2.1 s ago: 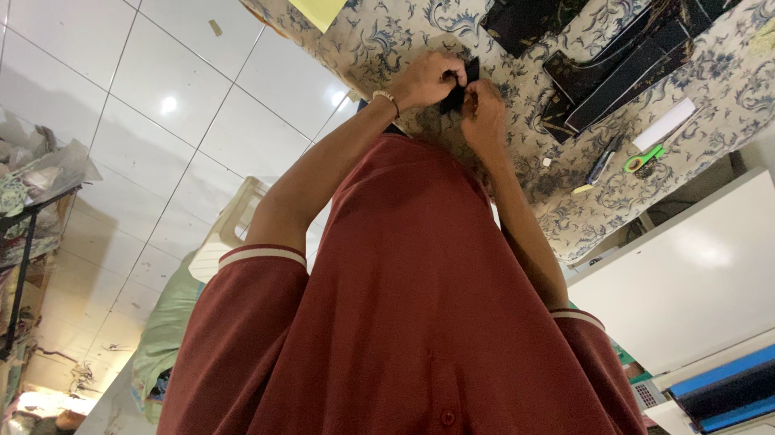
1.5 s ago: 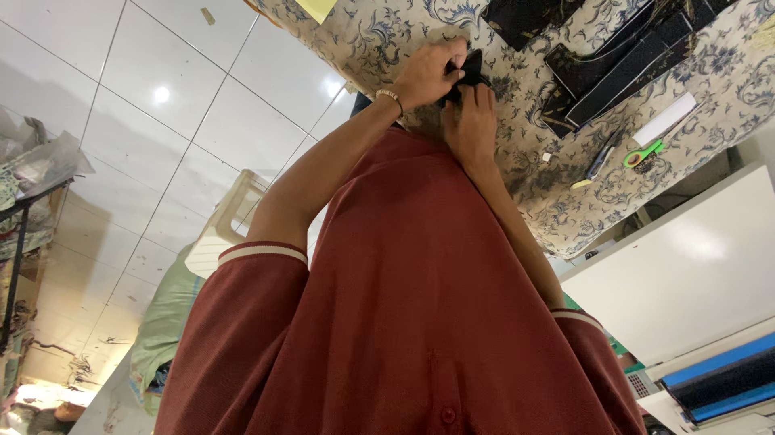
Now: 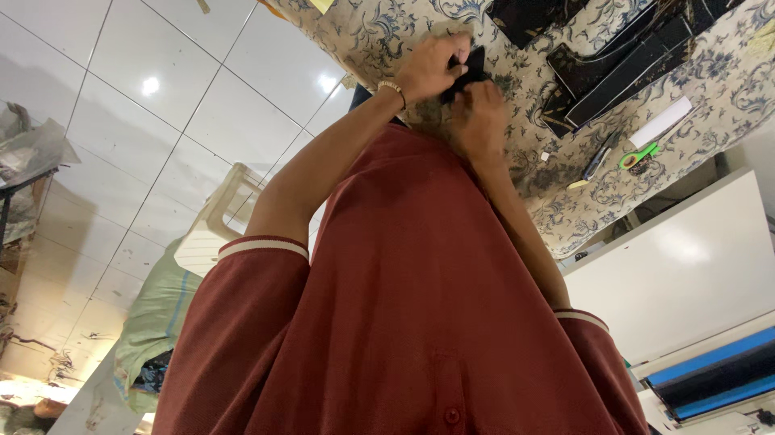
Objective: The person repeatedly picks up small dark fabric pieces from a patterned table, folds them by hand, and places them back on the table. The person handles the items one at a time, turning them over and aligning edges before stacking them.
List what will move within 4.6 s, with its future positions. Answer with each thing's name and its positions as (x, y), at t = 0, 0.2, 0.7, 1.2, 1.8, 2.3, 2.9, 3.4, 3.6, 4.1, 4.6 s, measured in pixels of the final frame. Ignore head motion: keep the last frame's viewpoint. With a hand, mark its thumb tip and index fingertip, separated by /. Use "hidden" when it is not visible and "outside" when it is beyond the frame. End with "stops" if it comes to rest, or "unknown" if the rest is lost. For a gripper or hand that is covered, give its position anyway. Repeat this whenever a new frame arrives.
small dark triangular fabric pieces: (469, 70) (469, 68) (462, 80) (468, 79) (468, 74) (463, 78) (467, 74) (470, 80) (464, 85) (457, 87) (447, 93)
dark triangular fabric piece with white edges: hidden hidden hidden hidden hidden hidden hidden hidden hidden (468, 97) (621, 87)
left hand: (465, 66)/(458, 61) (463, 63)/(458, 58) (449, 72)/(455, 73) (462, 84)/(462, 76) (466, 72)/(456, 63) (459, 76)/(454, 69) (453, 82)/(453, 72) (459, 81)/(451, 74) (454, 79)/(453, 73) (448, 80)/(448, 56) (445, 95)/(435, 70)
right hand: (463, 97)/(468, 90) (451, 96)/(461, 84) (465, 105)/(463, 92) (480, 88)/(476, 84) (453, 100)/(457, 89) (466, 99)/(464, 89) (473, 90)/(471, 89) (477, 89)/(490, 53) (465, 96)/(473, 66) (469, 96)/(478, 83) (616, 103)/(630, 98)

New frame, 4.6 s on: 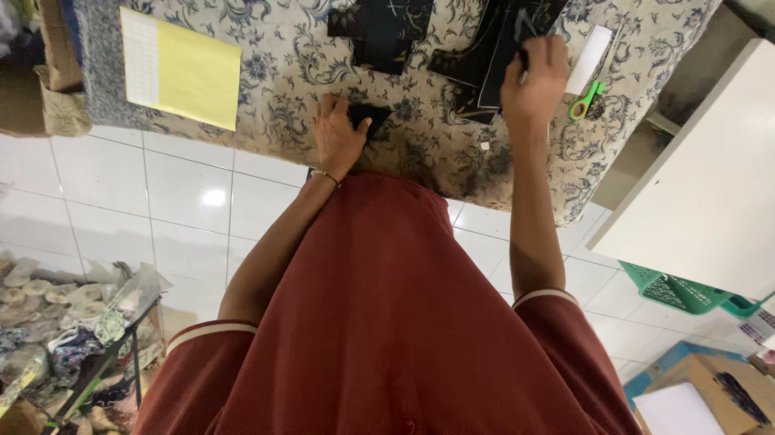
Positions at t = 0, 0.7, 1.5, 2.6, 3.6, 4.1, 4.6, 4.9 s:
small dark triangular fabric pieces: (368, 117) (374, 106) (389, 100) outside outside outside outside outside
dark triangular fabric piece with white edges: (524, 36) (481, 57) stops
small white tailor's chalk: (484, 145) (483, 134) hidden (431, 138) outside (421, 75) (505, 102) (505, 107)
left hand: (367, 120)/(348, 104) (366, 104)/(347, 83) (387, 97)/(393, 96) outside outside outside outside outside
right hand: (517, 58)/(525, 48) (481, 140)/(488, 135) (400, 98)/(402, 98) (438, 137)/(436, 124) outside (407, 72)/(410, 63) (499, 98)/(503, 96) (479, 101)/(500, 87)

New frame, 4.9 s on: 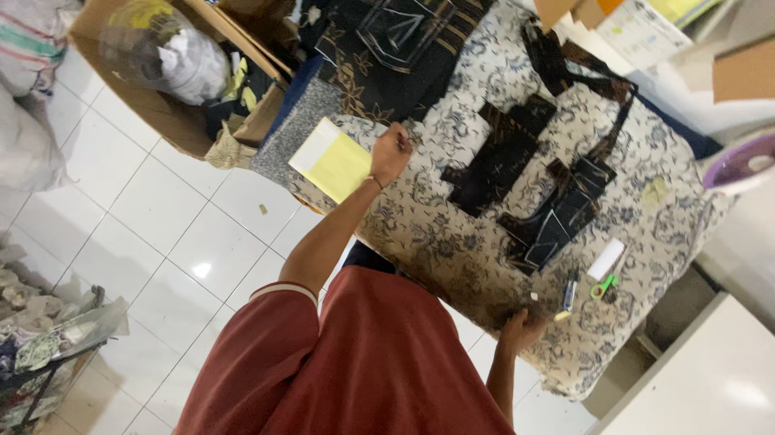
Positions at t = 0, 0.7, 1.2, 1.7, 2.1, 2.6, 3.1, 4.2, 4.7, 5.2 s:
small dark triangular fabric pieces: (403, 140) (414, 31) hidden hidden hidden hidden hidden hidden hidden hidden
small stack of chalk-lined dark fabric triangles: (406, 33) (418, 44) (426, 51) (427, 264) (434, 275) (444, 269) (439, 269) (440, 266) stops
left hand: (407, 140)/(404, 137) (416, 43)/(410, 12) (428, 67)/(427, 51) (426, 266)/(426, 261) (432, 278)/(422, 267) (432, 267)/(440, 265) (425, 269)/(437, 262) (424, 265)/(434, 265) (433, 263)/(433, 260) (427, 261)/(432, 261)
right hand: (527, 302)/(545, 298) (463, 328)/(476, 333) (446, 328)/(458, 332) (435, 272)/(443, 265) (444, 267)/(442, 257) (445, 281)/(448, 270) (450, 273)/(448, 268) (445, 278)/(445, 273) (447, 268)/(450, 272) (440, 278)/(441, 270)

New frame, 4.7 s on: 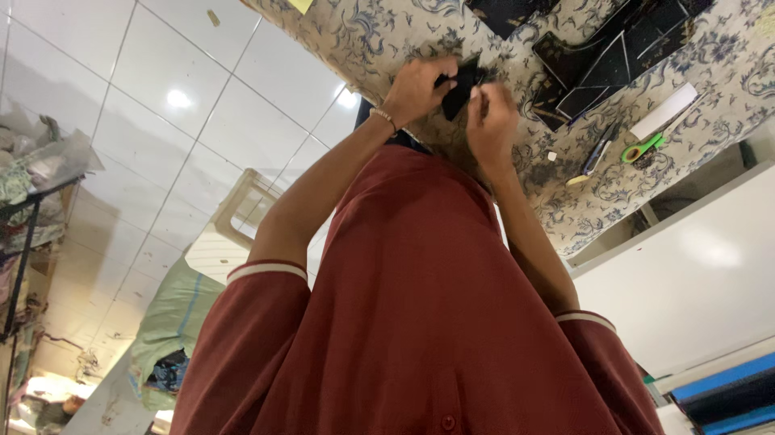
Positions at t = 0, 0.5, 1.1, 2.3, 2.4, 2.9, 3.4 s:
left hand: (450, 82)/(452, 77) (442, 78)/(451, 79) (452, 94)/(454, 86) (439, 100)/(449, 88) (446, 95)/(450, 86) (442, 75)/(445, 74) (443, 75)/(447, 77)
right hand: (471, 89)/(473, 96) (457, 106)/(460, 94) (472, 93)/(472, 88) (467, 99)/(464, 92) (466, 95)/(463, 89) (452, 109)/(455, 93) (452, 111)/(459, 94)

